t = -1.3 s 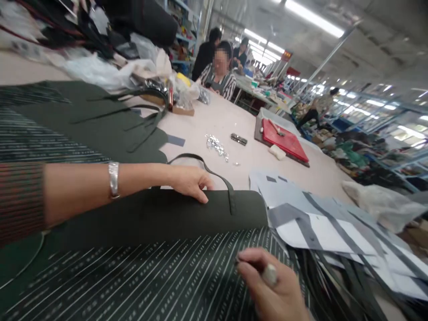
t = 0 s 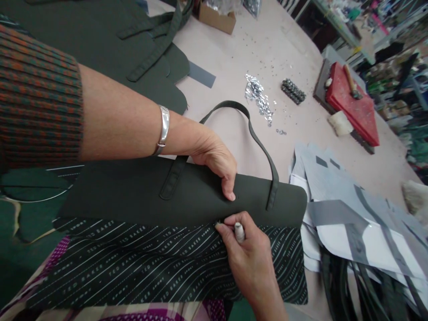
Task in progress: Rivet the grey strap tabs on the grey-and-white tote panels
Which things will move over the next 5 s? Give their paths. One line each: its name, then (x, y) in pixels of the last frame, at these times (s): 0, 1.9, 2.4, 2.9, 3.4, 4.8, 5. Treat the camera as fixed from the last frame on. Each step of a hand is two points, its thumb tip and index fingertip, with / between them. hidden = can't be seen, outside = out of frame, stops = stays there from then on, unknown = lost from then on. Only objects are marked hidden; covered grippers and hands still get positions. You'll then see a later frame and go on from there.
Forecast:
green and grey-white tote panel: (177, 227) hidden hidden hidden (157, 163) (148, 153) (156, 153)
white-handled hand tool: (239, 233) (323, 184) (288, 143) (281, 124) (208, 149) (241, 176) (236, 177)
small metal washer: hidden hidden hidden (268, 121) (186, 157) (189, 159) (189, 159)
right hand: (221, 224)/(224, 230) (318, 183)/(307, 186) (272, 134)/(275, 132) (271, 124)/(266, 131) (196, 156)/(191, 162) (246, 139)/(235, 148) (265, 136)/(254, 146)

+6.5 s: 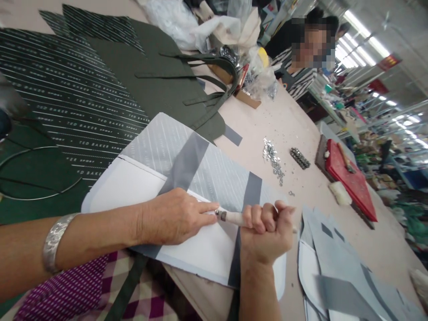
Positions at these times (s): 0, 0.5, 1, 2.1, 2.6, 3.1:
green and grey-white tote panel: (187, 203) (185, 199) (186, 202) (186, 197) outside outside
white-handled hand tool: (241, 218) (238, 214) (212, 186) hidden hidden outside
left hand: (201, 223)/(213, 221) (201, 224)/(203, 223) (201, 223)/(199, 223) (202, 212)/(199, 219) unknown
right hand: (291, 205)/(278, 209) (236, 191)/(223, 199) (194, 166)/(189, 182) unknown

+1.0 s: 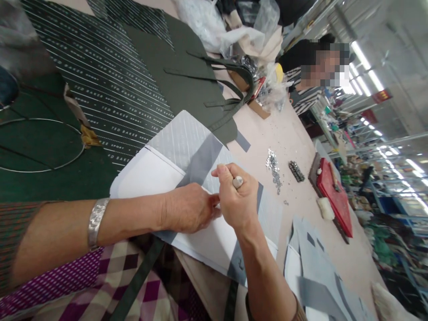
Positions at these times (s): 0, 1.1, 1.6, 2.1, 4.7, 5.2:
green and grey-white tote panel: (197, 196) (201, 192) outside outside stops
green and grey-white tote panel: (137, 80) (137, 80) (137, 80) (137, 80) (189, 190) (204, 284)
white-handled hand tool: (234, 185) hidden hidden outside hidden (266, 284)
left hand: (210, 217)/(208, 216) (216, 207)/(211, 213) unknown

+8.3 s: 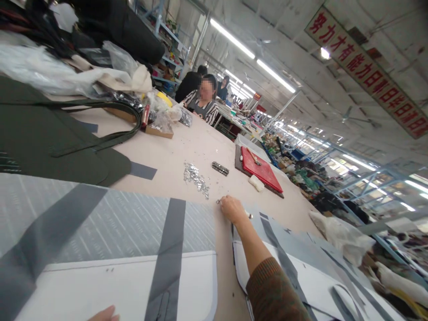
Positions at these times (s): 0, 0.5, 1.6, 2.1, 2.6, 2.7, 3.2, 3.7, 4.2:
green and grey-white tote panel: hidden hidden (81, 282) (82, 279) (82, 279) (82, 275) (85, 277) (87, 279) (92, 272)
white-handled hand tool: (241, 211) (223, 225) (132, 266) (138, 258) (163, 274) (152, 269) (151, 256) (141, 260) (115, 273)
small metal washer: (218, 202) (202, 216) (104, 272) (105, 274) (105, 274) (105, 274) (105, 274) hidden hidden
right hand: (218, 207)/(221, 203) (204, 210)/(204, 220) (118, 265)/(118, 276) (123, 259)/(124, 269) (215, 223)/(203, 230) (204, 218)/(191, 224) (181, 220)/(180, 226) (178, 219)/(170, 228) (167, 225)/(152, 236)

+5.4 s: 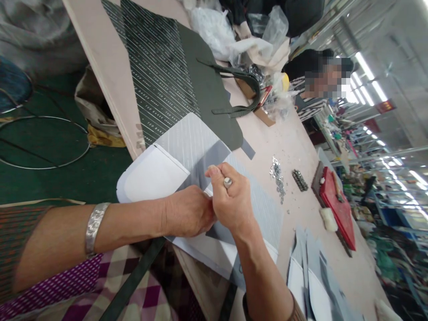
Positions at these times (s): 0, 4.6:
green and grey-white tote panel: (201, 196) outside
green and grey-white tote panel: (177, 76) (219, 253)
left hand: (212, 218)/(207, 220) (263, 226)/(257, 212)

